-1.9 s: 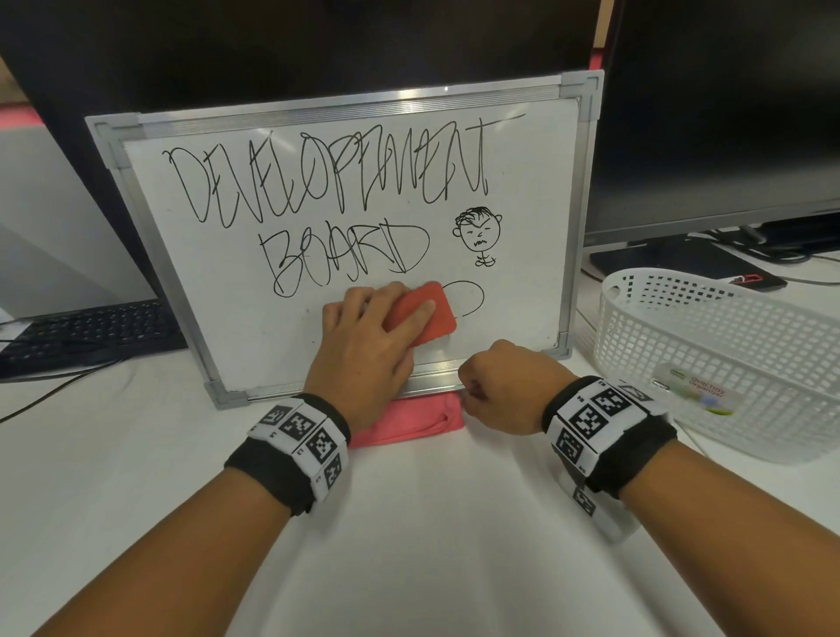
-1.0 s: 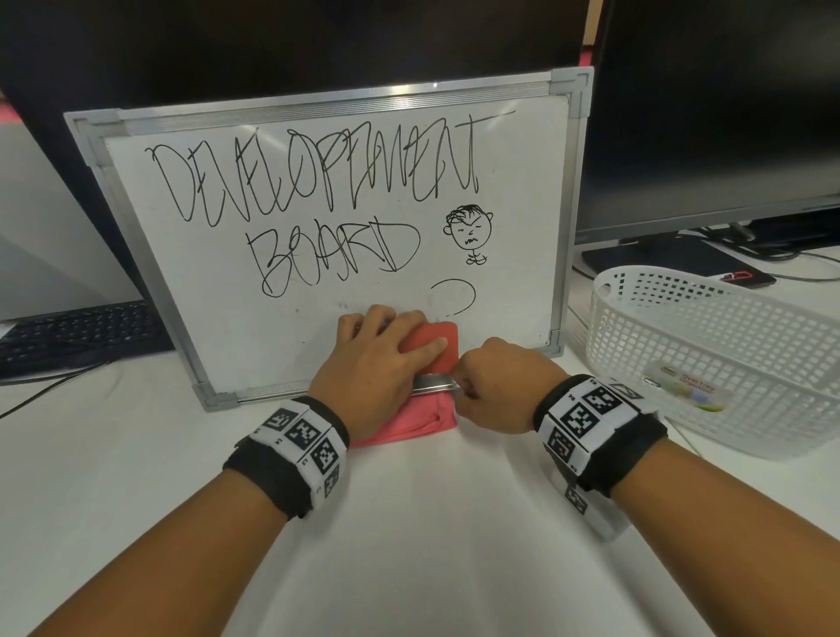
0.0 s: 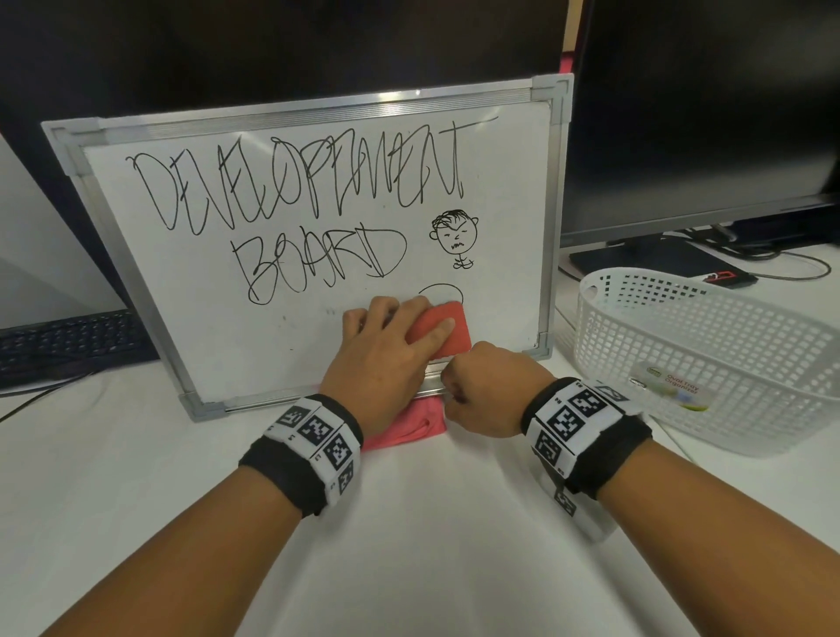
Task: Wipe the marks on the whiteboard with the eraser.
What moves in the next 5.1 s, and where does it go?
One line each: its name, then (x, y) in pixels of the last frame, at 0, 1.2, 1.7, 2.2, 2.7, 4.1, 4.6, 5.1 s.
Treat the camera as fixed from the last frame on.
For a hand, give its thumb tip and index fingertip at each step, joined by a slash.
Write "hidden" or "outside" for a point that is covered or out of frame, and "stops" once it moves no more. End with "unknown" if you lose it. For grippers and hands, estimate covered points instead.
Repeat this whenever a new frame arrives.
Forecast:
red whiteboard eraser: (432, 332) (404, 326) (424, 314) (434, 315) (440, 317) (268, 328) (238, 326) (240, 318)
left hand: (427, 365)/(439, 334) (396, 356)/(416, 323) (413, 344)/(434, 312) (418, 345)/(447, 316) (422, 348)/(451, 320) (285, 359)/(272, 316) (256, 355)/(240, 315) (259, 346)/(243, 305)
right hand: (445, 396)/(461, 399) (448, 399)/(469, 405) (462, 396)/(478, 401) (485, 397)/(499, 400) (472, 408)/(507, 406) (430, 375)/(434, 347) (430, 383)/(441, 383) (430, 386)/(454, 394)

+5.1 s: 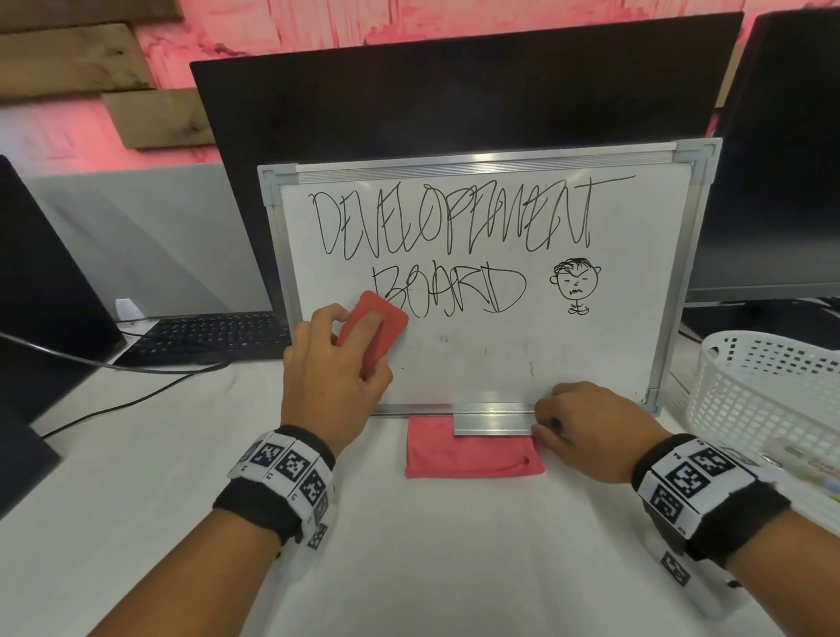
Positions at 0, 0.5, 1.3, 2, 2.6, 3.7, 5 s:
red whiteboard eraser: (369, 334) (357, 315) (401, 351) (373, 350) (412, 350) (424, 332) (456, 343)
left hand: (381, 361)/(373, 323) (371, 342)/(361, 302) (408, 380)/(406, 337) (383, 380)/(375, 333) (419, 382)/(417, 339) (432, 365)/(427, 322) (451, 379)/(462, 333)
right hand: (531, 423)/(556, 436) (531, 426)/(562, 439) (532, 427)/(560, 438) (532, 429)/(550, 436) (533, 440)/(547, 439) stops

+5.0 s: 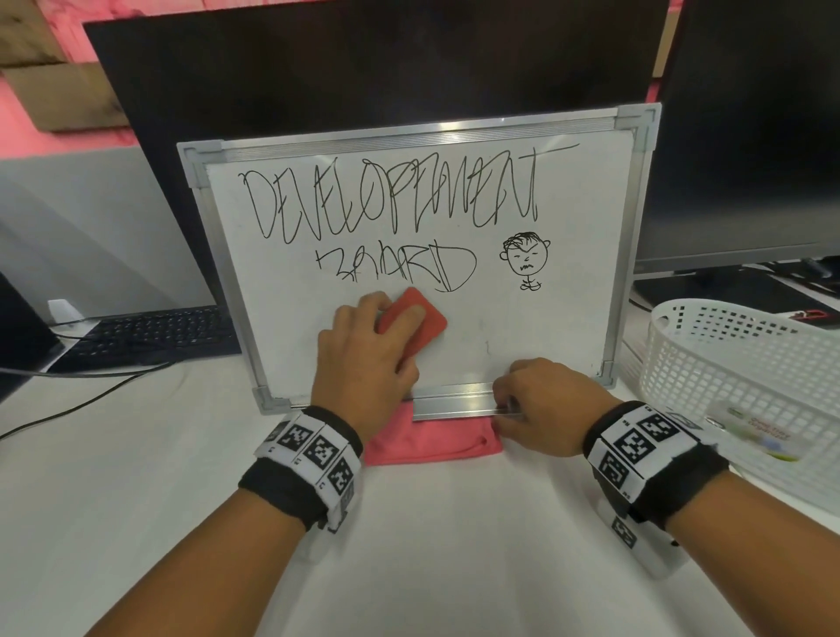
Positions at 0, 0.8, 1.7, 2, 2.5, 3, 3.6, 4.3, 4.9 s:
red whiteboard eraser: (408, 327) (423, 318) (439, 318) (451, 322) (456, 311) (497, 312) (511, 312) (464, 329) (494, 338)
left hand: (406, 365)/(414, 316) (423, 357)/(430, 311) (434, 355)/(445, 311) (442, 361)/(456, 315) (452, 349)/(460, 304) (483, 349)/(503, 312) (485, 339)/(516, 311) (479, 358)/(461, 319) (439, 347)/(467, 320)
right hand: (491, 419)/(507, 418) (499, 413)/(511, 419) (503, 413)/(513, 420) (504, 412)/(510, 419) (502, 412)/(508, 418) (503, 412)/(513, 416) (503, 410)/(516, 417) (485, 369)/(501, 328) (474, 370)/(506, 295)

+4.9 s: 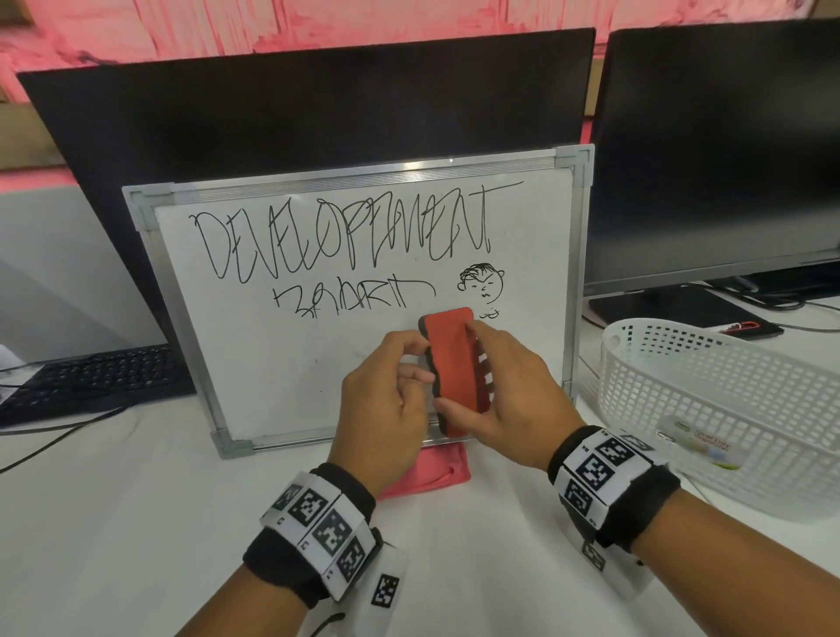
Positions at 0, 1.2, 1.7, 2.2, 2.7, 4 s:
red whiteboard eraser: (455, 368) (499, 361) (504, 345) (498, 364) (510, 330) (491, 336)
left hand: (402, 380)/(428, 352) (416, 424)/(420, 416) (379, 426)/(393, 377) (368, 433)/(386, 372) (373, 432)/(388, 370) (341, 431)/(357, 373)
right hand: (438, 401)/(466, 324) (479, 382)/(500, 325) (483, 367)/(504, 312) (482, 377)/(500, 321) (492, 349)/(510, 293) (472, 347)/(495, 292)

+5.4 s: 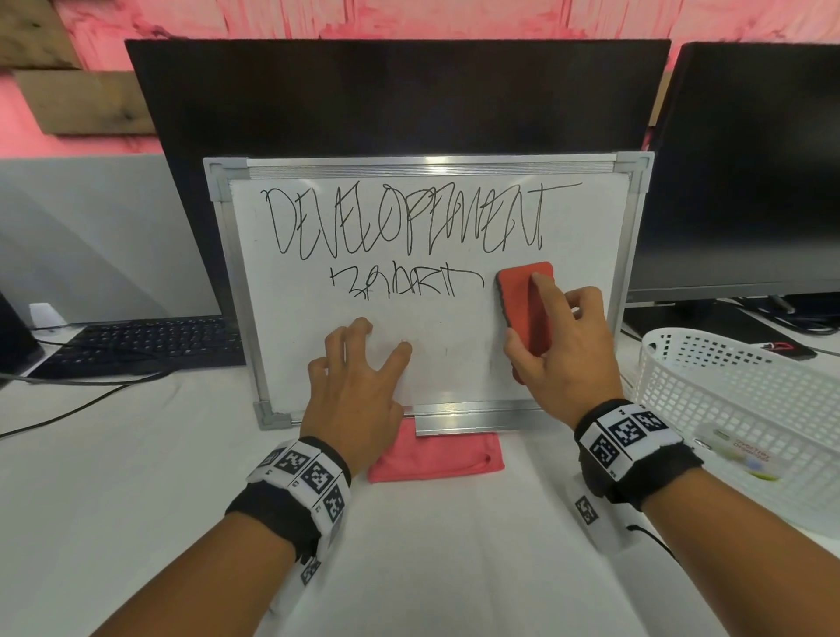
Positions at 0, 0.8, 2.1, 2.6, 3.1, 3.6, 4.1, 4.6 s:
red whiteboard eraser: (529, 317) (508, 328) (450, 334) (454, 315) (427, 344) (436, 308) (450, 355) (407, 341)
left hand: (378, 407)/(397, 354) (366, 409)/(382, 355) (344, 409)/(360, 355) (345, 406)/(359, 354) (342, 405)/(356, 352) (342, 401)/(353, 349) (342, 402)/(353, 350) (324, 399)/(335, 346)
right hand: (511, 330)/(537, 280) (486, 342)/(513, 291) (431, 344)/(454, 291) (431, 327)/(461, 274) (409, 358)/(429, 303) (412, 319)/(445, 266) (429, 363)/(458, 311) (388, 350)/(414, 301)

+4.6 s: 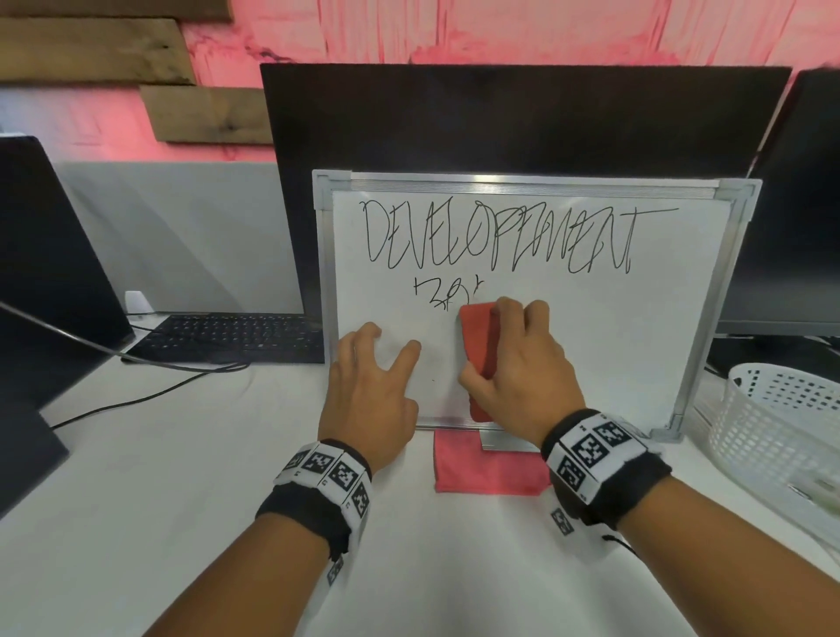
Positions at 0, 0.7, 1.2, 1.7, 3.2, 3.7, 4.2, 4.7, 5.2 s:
red whiteboard eraser: (484, 355) (446, 343) (431, 337) (418, 328) (379, 292) (372, 276) (382, 277) (370, 273) (367, 285)
left hand: (396, 404)/(410, 353) (368, 399)/(378, 336) (367, 399)/(377, 334) (357, 394)/(364, 320) (328, 385)/(304, 310) (331, 383)/(306, 310) stops
right hand: (466, 362)/(494, 315) (429, 350)/(457, 299) (411, 346)/(439, 295) (399, 338)/(428, 286) (357, 305)/(384, 249) (351, 291)/(381, 235) (358, 291)/(390, 235) (345, 288)/(375, 233) (346, 306)/(369, 250)

